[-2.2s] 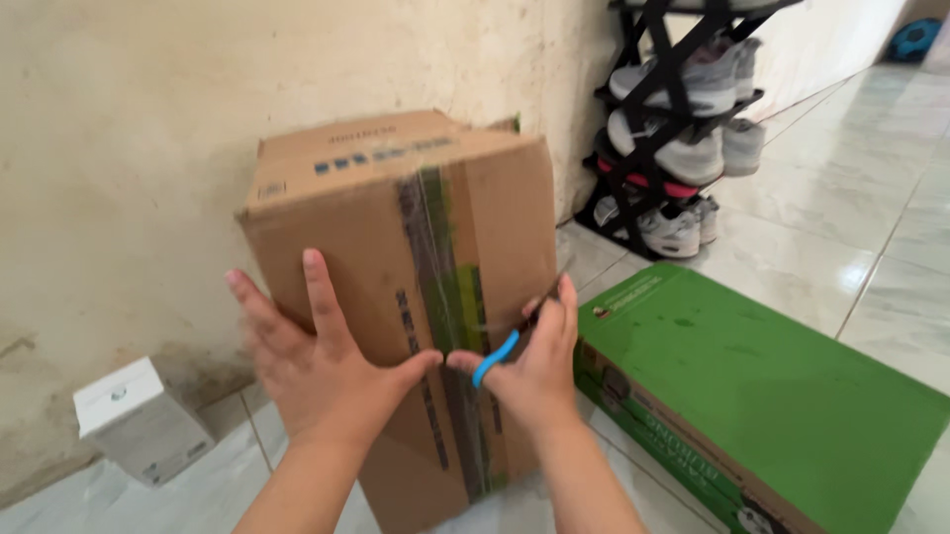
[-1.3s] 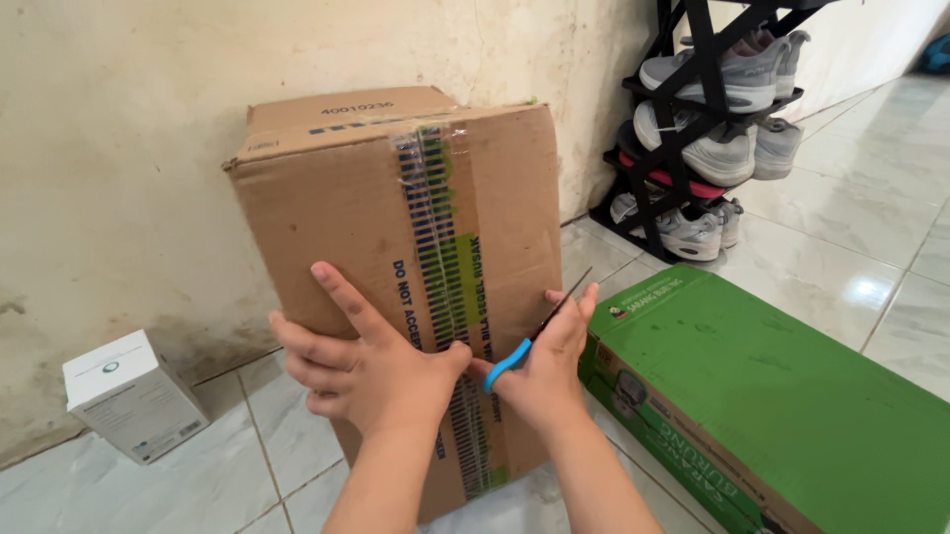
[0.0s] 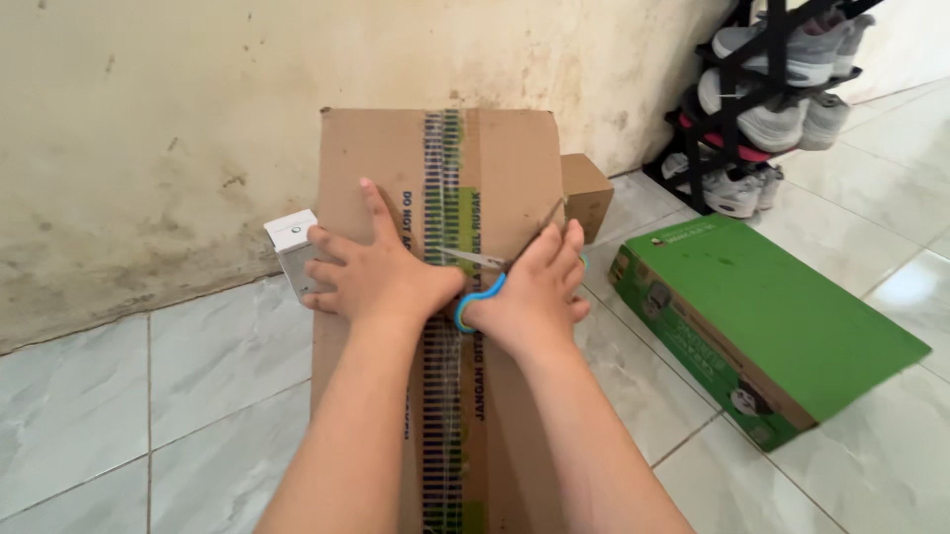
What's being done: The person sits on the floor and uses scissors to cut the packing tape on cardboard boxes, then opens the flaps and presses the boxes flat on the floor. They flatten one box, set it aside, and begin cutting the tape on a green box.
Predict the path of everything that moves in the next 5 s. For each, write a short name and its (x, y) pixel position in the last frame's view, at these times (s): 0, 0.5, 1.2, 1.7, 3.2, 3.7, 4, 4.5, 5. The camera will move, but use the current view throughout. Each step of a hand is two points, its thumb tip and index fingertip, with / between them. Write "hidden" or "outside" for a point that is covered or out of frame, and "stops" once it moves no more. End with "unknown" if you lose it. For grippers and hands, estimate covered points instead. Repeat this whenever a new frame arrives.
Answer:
large brown Mama Lime cardboard box: (442, 319) (439, 351) (416, 346) (415, 354) (359, 308) (354, 306) (344, 295) (352, 276) (359, 271)
blue-handled scissors: (502, 274) (488, 303) (466, 304) (467, 292) (406, 324) (323, 434) (353, 409) (356, 437) (364, 435)
left hand: (468, 271)/(362, 176) (446, 315)/(352, 220) (397, 295)/(310, 217) (414, 310)/(418, 286) (319, 287)/(339, 295) (307, 288)/(323, 295) (269, 374)/(320, 312) (285, 355)/(329, 299) (296, 349)/(335, 295)
right hand: (467, 302)/(564, 217) (446, 336)/(553, 258) (404, 333)/(533, 245) (424, 316)/(516, 234) (437, 320)/(379, 304) (396, 429)/(358, 411) (411, 418)/(347, 395) (401, 426)/(396, 417) (417, 418)/(417, 406)

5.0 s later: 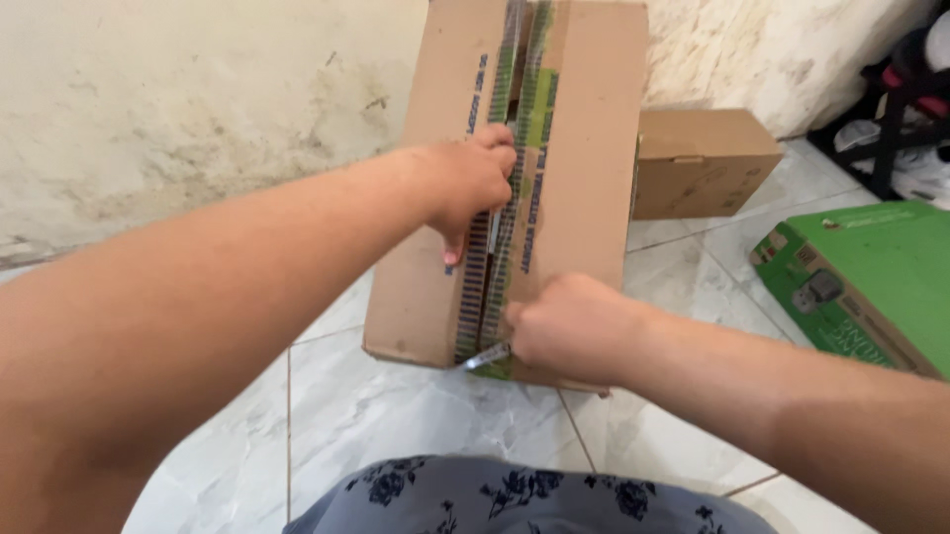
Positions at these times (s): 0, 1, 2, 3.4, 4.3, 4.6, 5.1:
large brown Mama Lime cardboard box: (508, 190) (555, 198) (602, 200) (473, 142) (471, 146) (470, 152) (439, 203)
blue-handled scissors: (499, 353) (611, 330) (731, 262) (554, 213) (545, 202) (531, 204) (581, 216)
left hand: (439, 260)/(480, 213) (499, 242)/(523, 186) (613, 249)/(590, 218) (491, 108)/(485, 97) (486, 114)/(480, 100) (473, 122)/(465, 112) (453, 142)/(448, 161)
right hand: (554, 346)/(554, 335) (651, 342)/(643, 329) (696, 291)/(744, 164) (549, 196)/(518, 226) (578, 170)/(517, 211) (557, 192)/(499, 225) (616, 195)/(552, 248)

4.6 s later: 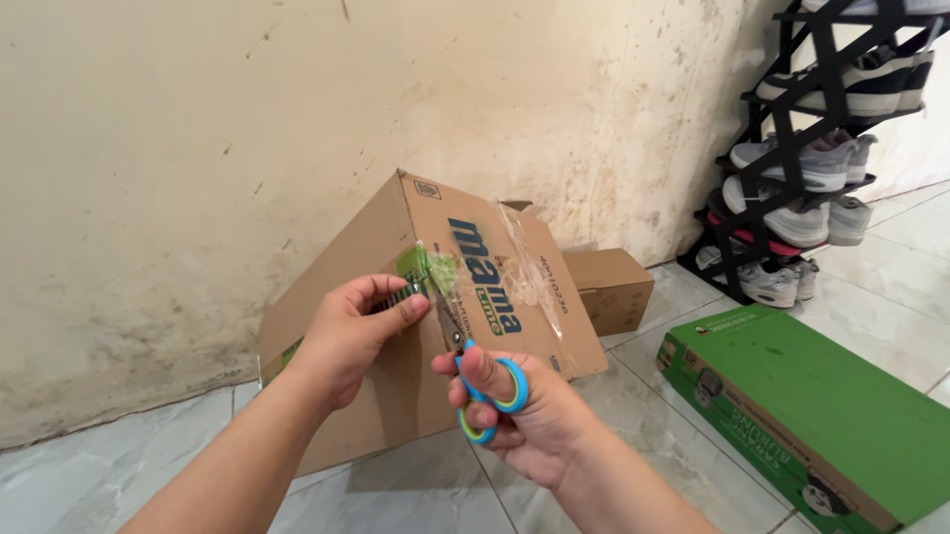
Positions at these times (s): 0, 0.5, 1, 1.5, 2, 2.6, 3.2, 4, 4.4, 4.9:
large brown Mama Lime cardboard box: (420, 319) (400, 357) (388, 355) (401, 368) (403, 370) (408, 373) (423, 385) (425, 381) (425, 389) (401, 365)
blue-handled scissors: (463, 356) (493, 361) (499, 341) (491, 344) (498, 363) (503, 364) (505, 385) (518, 383) (542, 354) (531, 374)
left hand: (420, 301)/(414, 292) (407, 314)/(404, 326) (408, 319)/(374, 274) (411, 329)/(385, 231) (428, 337)/(364, 204) (428, 344)/(345, 222) (394, 374)/(340, 239) (408, 389)/(359, 249) (420, 396)/(369, 239) (423, 341)/(333, 230)
right hand: (476, 349)/(445, 370) (509, 349)/(480, 383) (503, 346)/(484, 373) (512, 326)/(489, 371) (518, 357)/(498, 391) (523, 334)/(491, 386) (518, 404)/(513, 419) (541, 413)/(536, 421) (557, 378)/(539, 379) (544, 373)/(541, 412)

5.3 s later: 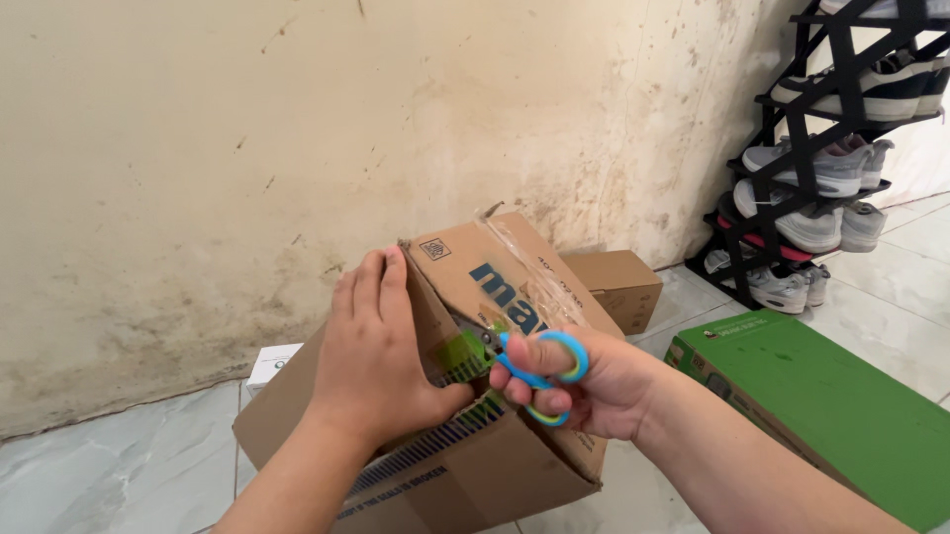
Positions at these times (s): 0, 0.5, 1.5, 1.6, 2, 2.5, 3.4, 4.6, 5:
large brown Mama Lime cardboard box: (430, 386) (414, 373) (406, 360) (406, 358) (435, 350) (505, 422) (507, 423) (549, 405) (570, 418)
blue-handled scissors: (502, 349) (526, 374) (522, 369) (553, 326) (539, 220) (527, 392) (561, 316) (714, 327) (702, 362)
left hand: (469, 383)/(391, 255) (427, 346)/(346, 235) (409, 287)/(389, 197) (400, 326)/(372, 226) (417, 342)/(372, 218) (509, 336)/(433, 277) (503, 502)/(499, 433) (556, 325)/(544, 350) (586, 310)/(563, 336)
right hand: (517, 345)/(510, 381) (496, 429)/(525, 403) (551, 373)/(527, 355) (573, 344)/(544, 319) (574, 248)/(544, 209) (557, 442)/(544, 396) (583, 348)/(576, 326) (771, 361)/(689, 306) (745, 426)/(654, 353)

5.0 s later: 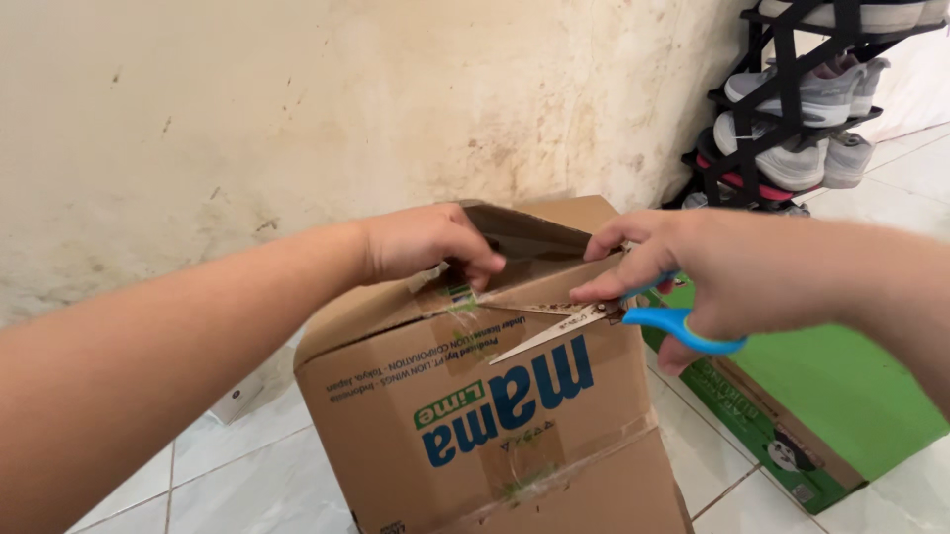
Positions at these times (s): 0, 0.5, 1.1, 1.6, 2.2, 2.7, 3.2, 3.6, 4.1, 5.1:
large brown Mama Lime cardboard box: (478, 378) (459, 382) (461, 385) (478, 392) (464, 379) (480, 383) (496, 389) (513, 384) (510, 385) (530, 395)
blue-handled scissors: (620, 310) (558, 293) (568, 301) (582, 324) (569, 325) (575, 356) (649, 325) (575, 326) (586, 336) (616, 336)
left hand: (500, 259)/(478, 290) (456, 312)/(448, 323) (450, 328)/(449, 327) (473, 330)/(468, 333) (462, 338)/(459, 338) (477, 355)/(470, 353) (513, 284)/(504, 311) (538, 263)/(529, 283) (547, 296)/(513, 321) (552, 288)/(544, 295)
right hand: (662, 379)/(572, 303) (612, 355)/(532, 295) (618, 363)/(554, 302) (654, 346)/(630, 331) (609, 374)/(568, 320) (632, 396)/(608, 340) (694, 393)/(619, 323) (638, 377)/(602, 322) (650, 404)/(605, 344) (697, 404)/(660, 338)

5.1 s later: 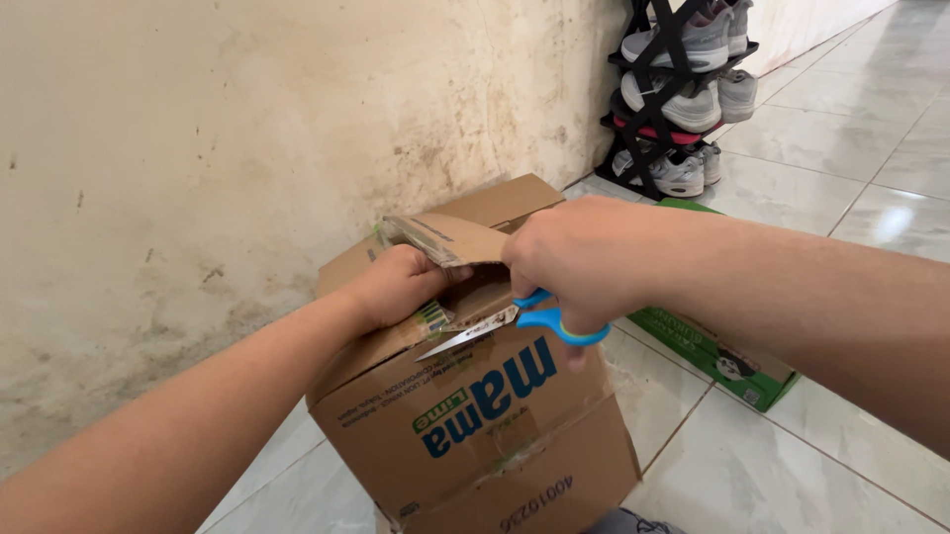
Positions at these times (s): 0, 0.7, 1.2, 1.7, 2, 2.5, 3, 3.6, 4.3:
large brown Mama Lime cardboard box: (472, 383) (473, 375) (444, 374) (421, 376) (404, 384) (389, 347) stops
blue-handled scissors: (514, 314) (536, 336) (389, 253) (331, 331) (314, 320) (151, 306) outside outside outside
left hand: (465, 279)/(463, 286) (414, 184)/(402, 239) (351, 244)/(357, 279) (352, 291)/(379, 322) (344, 268)/(361, 313) (209, 229)/(232, 278) outside/(12, 403) outside outside
right hand: (590, 360)/(554, 307) (590, 403)/(565, 343) (372, 326)/(456, 295) (346, 392)/(355, 341) (362, 346)/(382, 330) (184, 318)/(253, 311) (21, 379)/(19, 386) outside outside/(137, 499)

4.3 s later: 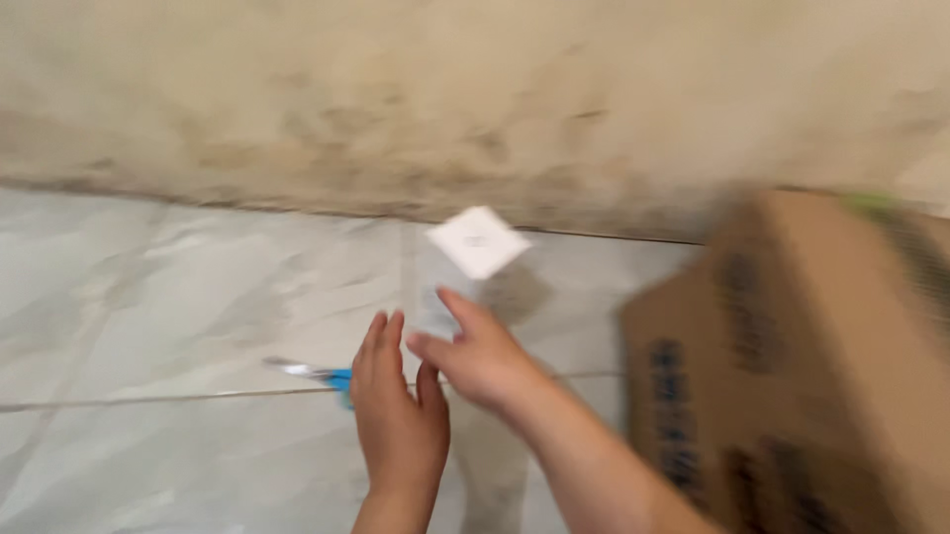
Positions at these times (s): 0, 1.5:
large brown Mama Lime cardboard box: (802, 378) outside
left hand: (424, 365)/(398, 317) outside
right hand: (412, 335)/(440, 292) outside

